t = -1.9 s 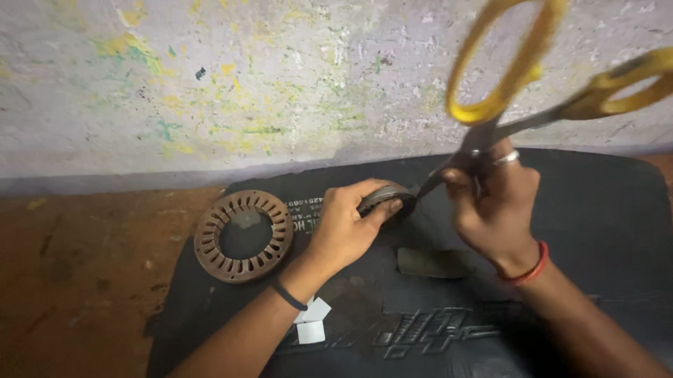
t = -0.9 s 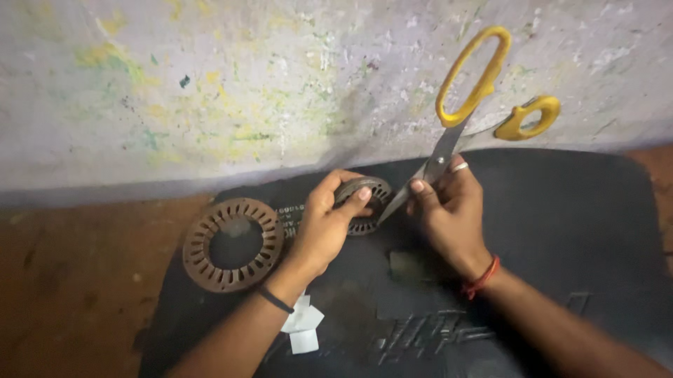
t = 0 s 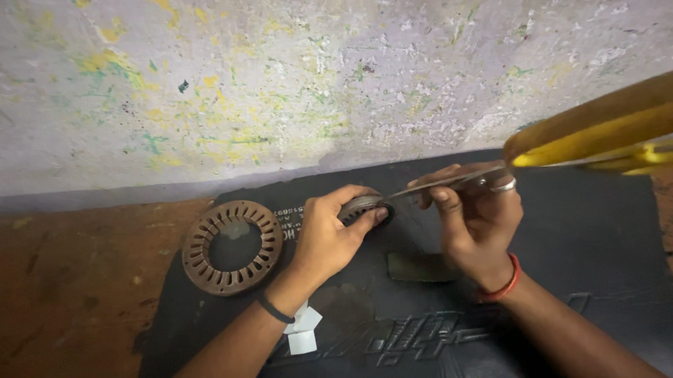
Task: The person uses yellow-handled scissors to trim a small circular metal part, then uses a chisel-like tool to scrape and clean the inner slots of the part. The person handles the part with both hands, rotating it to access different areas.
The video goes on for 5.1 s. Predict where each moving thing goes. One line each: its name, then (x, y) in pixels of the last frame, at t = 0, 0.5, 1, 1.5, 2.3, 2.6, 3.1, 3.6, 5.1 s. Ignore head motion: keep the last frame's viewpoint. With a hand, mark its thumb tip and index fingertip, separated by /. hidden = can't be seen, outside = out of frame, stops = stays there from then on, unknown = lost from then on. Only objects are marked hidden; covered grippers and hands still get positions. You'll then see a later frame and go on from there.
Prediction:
yellow-handled scissors: (486, 175) (461, 159) (471, 148) (461, 150) (473, 180) (475, 194) (487, 186) (494, 172) (479, 173)
left hand: (384, 212)/(378, 198) (375, 201)/(367, 190) (364, 193)/(360, 183) (366, 194)/(360, 183) (378, 206)/(378, 187) (383, 209)/(383, 188) (377, 206)/(377, 187) (375, 204)/(375, 185) (379, 213)/(374, 196)
right hand: (437, 188)/(451, 175) (434, 175)/(444, 162) (438, 167)/(450, 155) (435, 166)/(447, 158) (428, 185)/(434, 173) (431, 197)/(443, 183) (444, 187)/(454, 169) (447, 177)/(462, 166) (438, 187)/(453, 171)

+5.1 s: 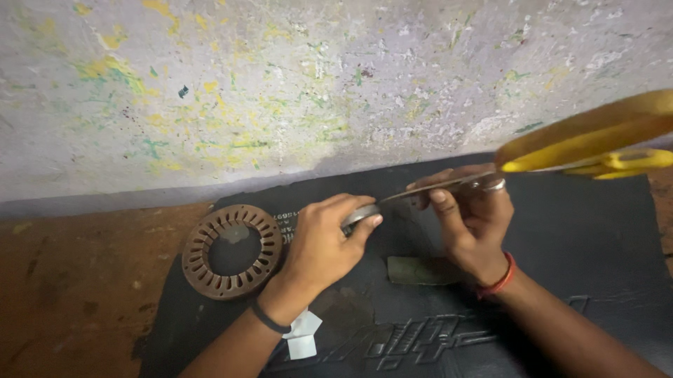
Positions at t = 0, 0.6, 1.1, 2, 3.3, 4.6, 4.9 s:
yellow-handled scissors: (477, 178) (480, 188) (463, 191) (458, 164) (492, 159) (466, 167) (475, 166)
small slotted metal ring: (361, 217) (358, 207) (357, 207) (356, 204) (361, 210) (356, 206) (358, 215)
left hand: (378, 218)/(373, 201) (377, 208)/(372, 190) (374, 211)/(372, 193) (378, 208)/(375, 191) (372, 206)/(371, 190) (367, 207)/(367, 189) (380, 219)/(374, 193)
right hand: (437, 192)/(451, 177) (433, 195)/(447, 180) (420, 198)/(430, 185) (417, 182)/(420, 174) (454, 171)/(465, 163) (435, 182)/(446, 178) (444, 181)/(457, 173)

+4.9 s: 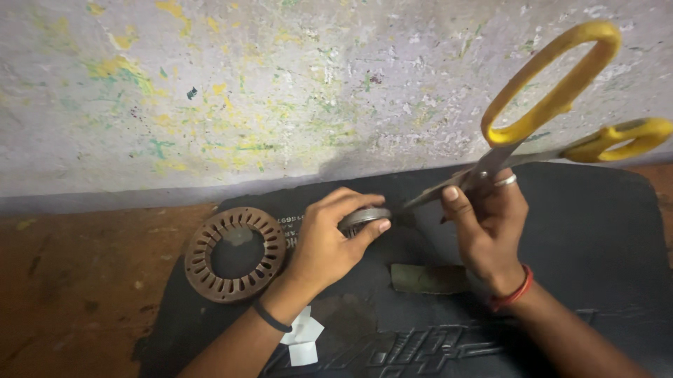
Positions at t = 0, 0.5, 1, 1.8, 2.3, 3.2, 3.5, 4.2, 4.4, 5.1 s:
yellow-handled scissors: (483, 174) (498, 184) (494, 179) (488, 181) (449, 182) (499, 201) (501, 216) (493, 211) stops
dark green sandpaper piece: (428, 278) (428, 278) (428, 278) (428, 278) (428, 278) (428, 278) (428, 278) (415, 218) (390, 213) hidden
left hand: (386, 224)/(381, 198) (385, 214)/(380, 197) (387, 216)/(383, 198) (385, 214)/(380, 197) (383, 210)/(379, 195) (382, 228)/(382, 208) (381, 223)/(379, 204) (389, 234)/(377, 188) (382, 236)/(372, 189) (378, 238)/(373, 194)
right hand: (451, 188)/(464, 180) (450, 194)/(460, 185) (450, 187)/(455, 175) (448, 194)/(460, 183) (426, 193)/(438, 187) (526, 213)/(519, 199) (530, 213)/(546, 209) (417, 238)/(405, 212) (395, 225)/(391, 201) (385, 220)/(379, 209)

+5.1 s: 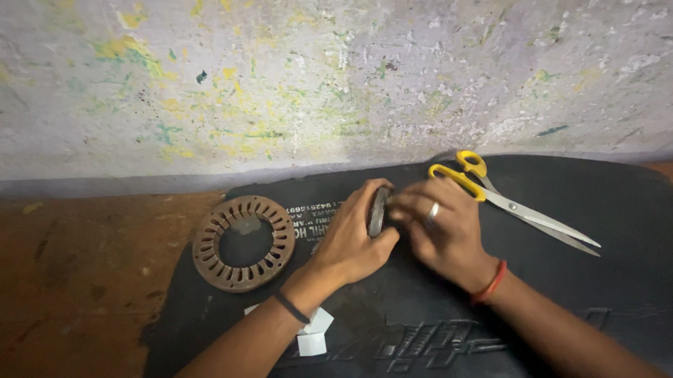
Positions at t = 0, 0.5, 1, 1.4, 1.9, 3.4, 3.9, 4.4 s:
right hand: (398, 213)/(393, 202) (403, 208)/(392, 200) (396, 207)/(395, 199) (394, 203)/(394, 195) (399, 213)/(391, 198) (405, 207)/(398, 191) stops

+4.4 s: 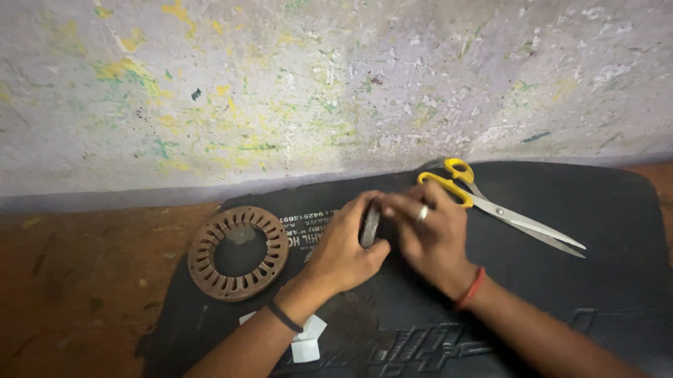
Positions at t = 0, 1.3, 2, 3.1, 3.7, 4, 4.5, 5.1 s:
small slotted metal ring: (370, 224) (359, 222) (372, 208) (383, 219) (378, 216) stops
left hand: (382, 239)/(378, 191) (374, 213)/(365, 196) (384, 215)/(376, 182) (385, 210)/(399, 198) (373, 200)/(392, 203) (371, 200)/(392, 198) (370, 203)/(390, 197) (372, 205)/(393, 196)
right hand: (391, 213)/(383, 198) (417, 189)/(416, 176) (393, 198)/(394, 186) (391, 190)/(401, 196) (395, 190)/(409, 201) (396, 188)/(408, 197) (394, 193)/(405, 202) (390, 197)/(400, 202)

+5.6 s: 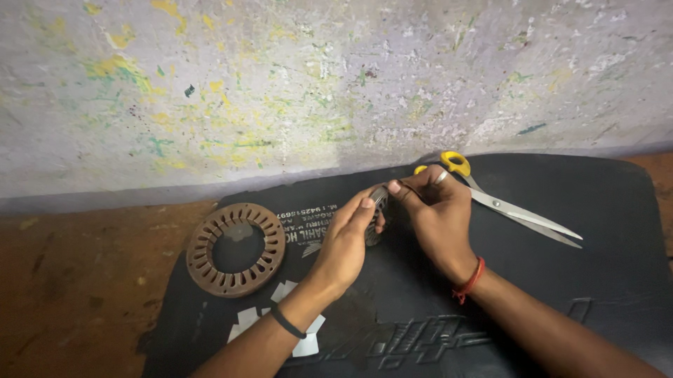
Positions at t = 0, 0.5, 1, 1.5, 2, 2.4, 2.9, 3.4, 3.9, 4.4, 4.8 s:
chisel-like tool with olive handle: hidden (253, 302) (230, 315) (337, 235) (430, 165) (449, 162) (440, 166) (446, 174) (457, 183) (452, 176) (452, 175)
left hand: (370, 199)/(391, 190) (369, 198)/(391, 190) (362, 200)/(384, 200) (365, 205)/(371, 192) (366, 201)/(381, 201) (384, 211)/(384, 201) stops
right hand: (394, 186)/(405, 193) (402, 187)/(414, 190) (276, 320)/(276, 308) (225, 295)/(229, 277) (429, 202)/(423, 178) (410, 191)/(418, 178) (393, 189)/(401, 179) (395, 190)/(403, 184) (402, 196)/(410, 193) (399, 195)/(409, 192) (403, 199)/(414, 196)

